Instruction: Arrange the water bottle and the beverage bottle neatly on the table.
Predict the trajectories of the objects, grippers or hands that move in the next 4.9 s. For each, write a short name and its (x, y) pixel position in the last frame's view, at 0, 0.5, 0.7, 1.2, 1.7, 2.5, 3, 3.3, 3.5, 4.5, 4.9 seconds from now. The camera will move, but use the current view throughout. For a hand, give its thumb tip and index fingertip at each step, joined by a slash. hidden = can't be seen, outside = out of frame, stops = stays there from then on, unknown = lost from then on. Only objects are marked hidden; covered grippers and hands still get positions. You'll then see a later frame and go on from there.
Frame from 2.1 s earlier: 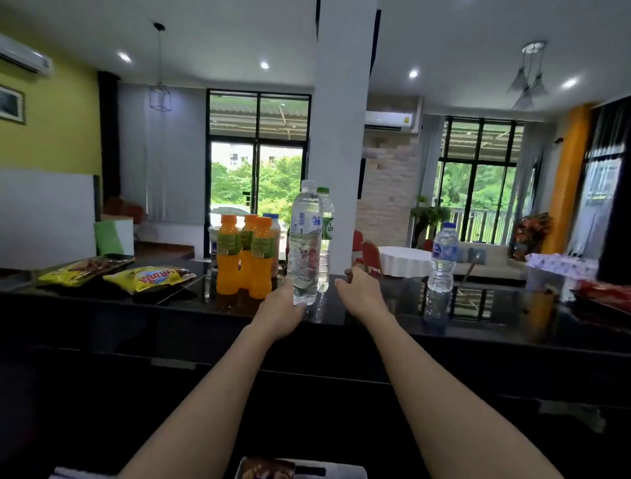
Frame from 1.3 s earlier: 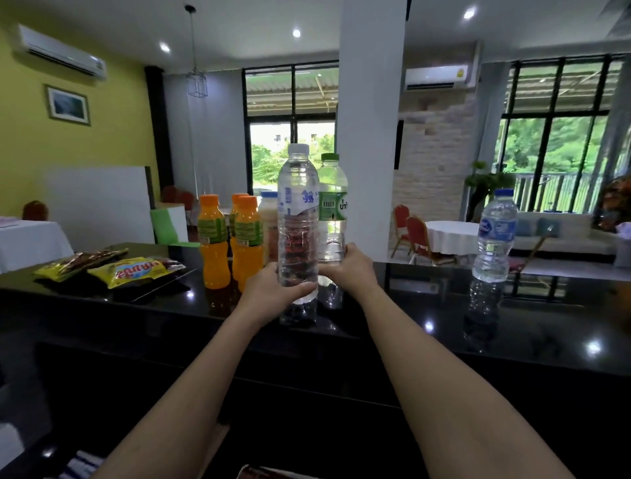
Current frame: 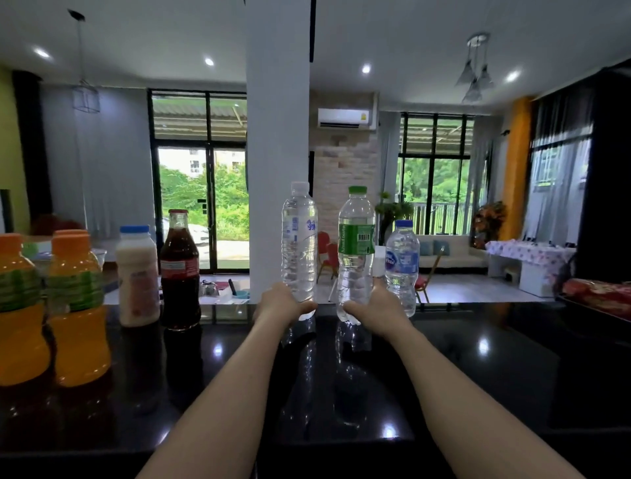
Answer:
clear water bottle with white cap: (299, 251) (302, 252) (310, 252) (319, 253) (320, 252) (310, 251) stops
orange juice bottle: (15, 310) (15, 310) (15, 310) (15, 310) (15, 310) (15, 310) (24, 303) (48, 308) (74, 311) (227, 280) (234, 284)
orange juice bottle: (77, 310) (77, 310) (77, 310) (77, 310) (77, 310) (77, 310) (80, 305) (111, 306) (178, 301) (278, 274) (278, 278)
left hand: (319, 305)/(293, 295) (311, 310)/(299, 299) (319, 310)/(297, 297) (328, 310)/(304, 294) (305, 311)/(300, 300) outside (29, 357)/(9, 338) (50, 367)/(30, 347) (80, 372)/(59, 351) (236, 323)/(216, 312) (244, 330)/(226, 312)
right hand: (344, 304)/(359, 288) (341, 305)/(366, 301) (345, 304)/(373, 291) (350, 303)/(379, 285) (366, 310)/(382, 303) (159, 345)/(184, 328) (37, 373)/(100, 330) (85, 362)/(120, 343) (158, 354)/(193, 332) (268, 311)/(289, 299) (271, 321)/(288, 317)

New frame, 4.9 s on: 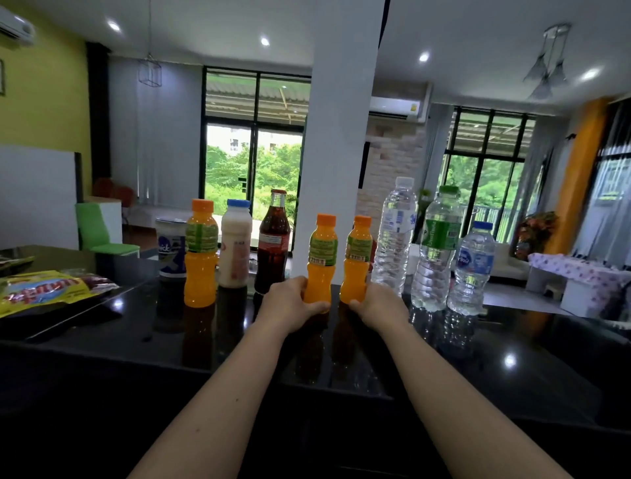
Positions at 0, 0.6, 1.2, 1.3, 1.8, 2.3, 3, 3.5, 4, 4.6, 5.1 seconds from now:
orange juice bottle: (320, 261) (360, 268) stops
orange juice bottle: (201, 254) (201, 254) (201, 254) (201, 254) (201, 254) (211, 248) (358, 282) (371, 280) stops
left hand: (330, 302)/(309, 285) (367, 315)/(345, 303) (352, 318)/(335, 303) (312, 312)/(307, 302) (152, 317)/(142, 306) (161, 308)/(141, 289) (162, 317)/(143, 298) (164, 315)/(146, 298) (162, 316)/(144, 298) (167, 308)/(169, 294) (236, 265)/(206, 241)
right hand: (348, 299)/(360, 297) (384, 329)/(408, 321) (394, 331)/(417, 330) (408, 323)/(420, 328) (209, 295)/(227, 293) (180, 286)/(212, 275) (334, 327)/(353, 318) (342, 324)/(364, 323) (345, 307)/(384, 290) (278, 306)/(289, 299) (252, 266)/(291, 251)

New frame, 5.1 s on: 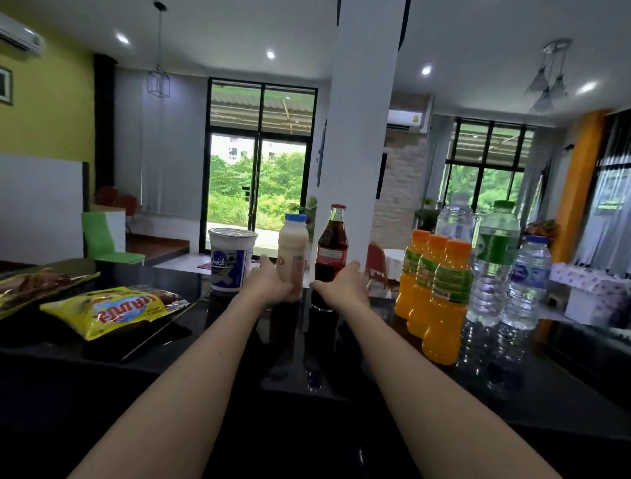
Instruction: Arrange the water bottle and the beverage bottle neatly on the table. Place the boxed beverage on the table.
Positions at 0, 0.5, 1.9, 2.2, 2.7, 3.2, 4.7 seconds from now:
milk bottle with blue cap: (292, 257) (292, 256) (313, 263) (328, 263) (336, 262) (346, 263) (347, 258)
glass cola bottle: (331, 256) (333, 254) (368, 261) (375, 261) (378, 259) stops
left hand: (298, 280)/(263, 256) (299, 286)/(276, 256) (320, 298)/(304, 275) (336, 300)/(314, 278) (343, 300)/(328, 285) (347, 302)/(334, 289) outside
right hand: (313, 281)/(348, 266) (310, 286)/(342, 271) (349, 294)/(379, 278) (358, 296)/(383, 280) (364, 294)/(386, 280) (364, 295)/(387, 282) outside

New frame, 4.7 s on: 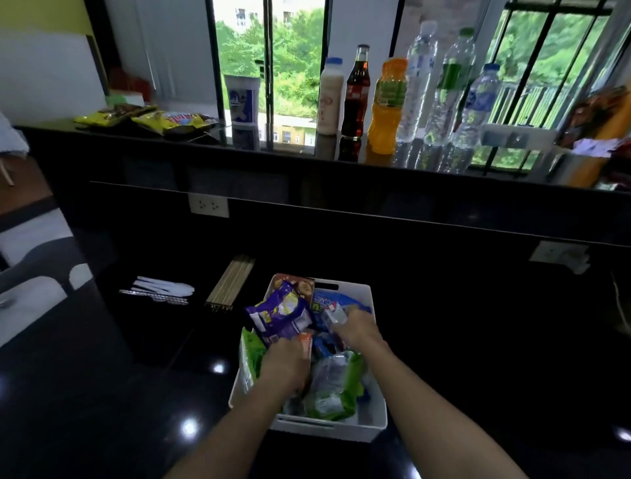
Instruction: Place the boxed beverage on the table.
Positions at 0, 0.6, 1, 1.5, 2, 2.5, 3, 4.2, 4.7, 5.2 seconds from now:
orange drink carton: (304, 356) (308, 353) (294, 222) (241, 96) (242, 112) (257, 113) (269, 110) (275, 105) stops
pink and white juice carton: (336, 315) (347, 318) (356, 209) (314, 112) (290, 119) (294, 116) (295, 110) (299, 109) stops
left hand: (304, 353)/(296, 347) (315, 349)/(303, 321) (299, 221)/(292, 207) (244, 100)/(235, 79) (242, 115)/(240, 99) (260, 118)/(249, 103) (286, 119)/(259, 107) (266, 120)/(266, 119) (261, 131)/(262, 127) (121, 73)/(113, 63)
right hand: (328, 319)/(343, 316) (344, 320)/(356, 316) (351, 207)/(363, 203) (312, 105)/(321, 103) (291, 115)/(297, 109) (293, 115)/(301, 111) (296, 110)/(299, 107) (311, 112)/(306, 111) (312, 118)/(312, 122) (270, 120)/(272, 124)

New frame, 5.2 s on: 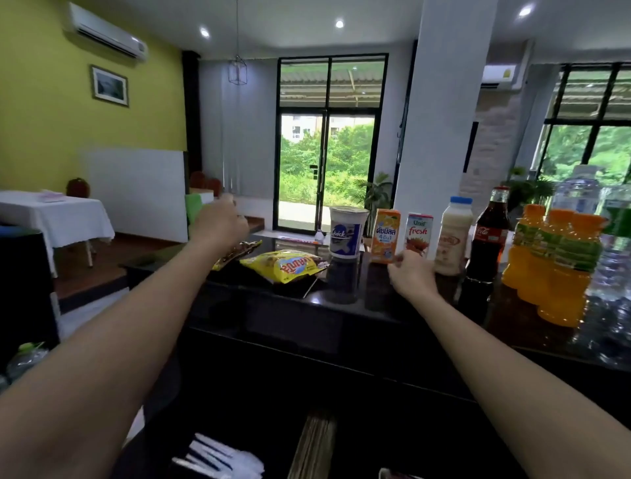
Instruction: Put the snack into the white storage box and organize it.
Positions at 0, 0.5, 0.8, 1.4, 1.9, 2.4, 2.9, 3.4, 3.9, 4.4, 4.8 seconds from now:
yellow and brown chocolate snack bag: (235, 253) (222, 250) (219, 253) (350, 276) outside outside outside outside stops
yellow snack bag with red and blue logo: (284, 265) (268, 263) (275, 256) (446, 286) outside outside outside outside outside stops
left hand: (240, 216)/(231, 204) (232, 265)/(219, 246) (207, 263)/(219, 242) (326, 307)/(334, 264) outside outside outside outside outside outside/(414, 476) outside/(421, 471)
right hand: (390, 262)/(391, 264) (258, 284)/(273, 250) (289, 261)/(292, 247) (485, 302)/(476, 283) outside outside outside outside outside outside outside

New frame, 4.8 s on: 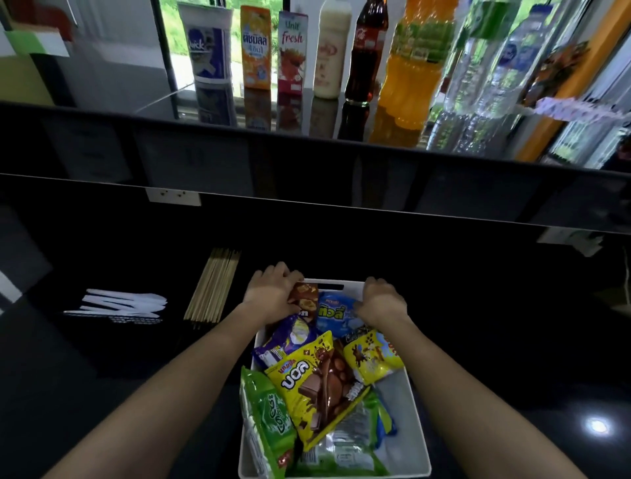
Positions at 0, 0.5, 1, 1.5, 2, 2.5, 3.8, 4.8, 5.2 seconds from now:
yellow and brown chocolate snack bag: (317, 389) (317, 389) (317, 389) (317, 389) (317, 389) (317, 389) (336, 362) (305, 366) (305, 366)
yellow snack bag with red and blue logo: (373, 357) (373, 357) (364, 360) (371, 323) (353, 330) (372, 320) (372, 320) (367, 324) (368, 328)
purple snack bag: (287, 342) (297, 331) (302, 324) (299, 334) (290, 347) (307, 320) (320, 309) (284, 308) (296, 313)
brown Collon snack box: (301, 303) (302, 307) (302, 307) (302, 307) (305, 316) (277, 327) (294, 296) (296, 290) (296, 290)
blue snack pack: (337, 314) (351, 332) (351, 332) (351, 332) (351, 332) hidden hidden hidden hidden
left hand: (300, 305)/(301, 270) (320, 338)/(286, 337) (304, 313)/(299, 300) (315, 308)/(310, 285) (284, 297)/(278, 299) (281, 277)/(277, 288) (292, 326)/(315, 283) (322, 352)/(348, 311) (348, 357)/(367, 358)
right hand: (356, 298)/(369, 276) (341, 342)/(363, 311) (348, 347)/(378, 310) (378, 326)/(369, 273) (357, 327)/(349, 286) (305, 327)/(315, 296) (346, 358)/(349, 339) (365, 337)/(380, 309) (389, 335)/(391, 302)

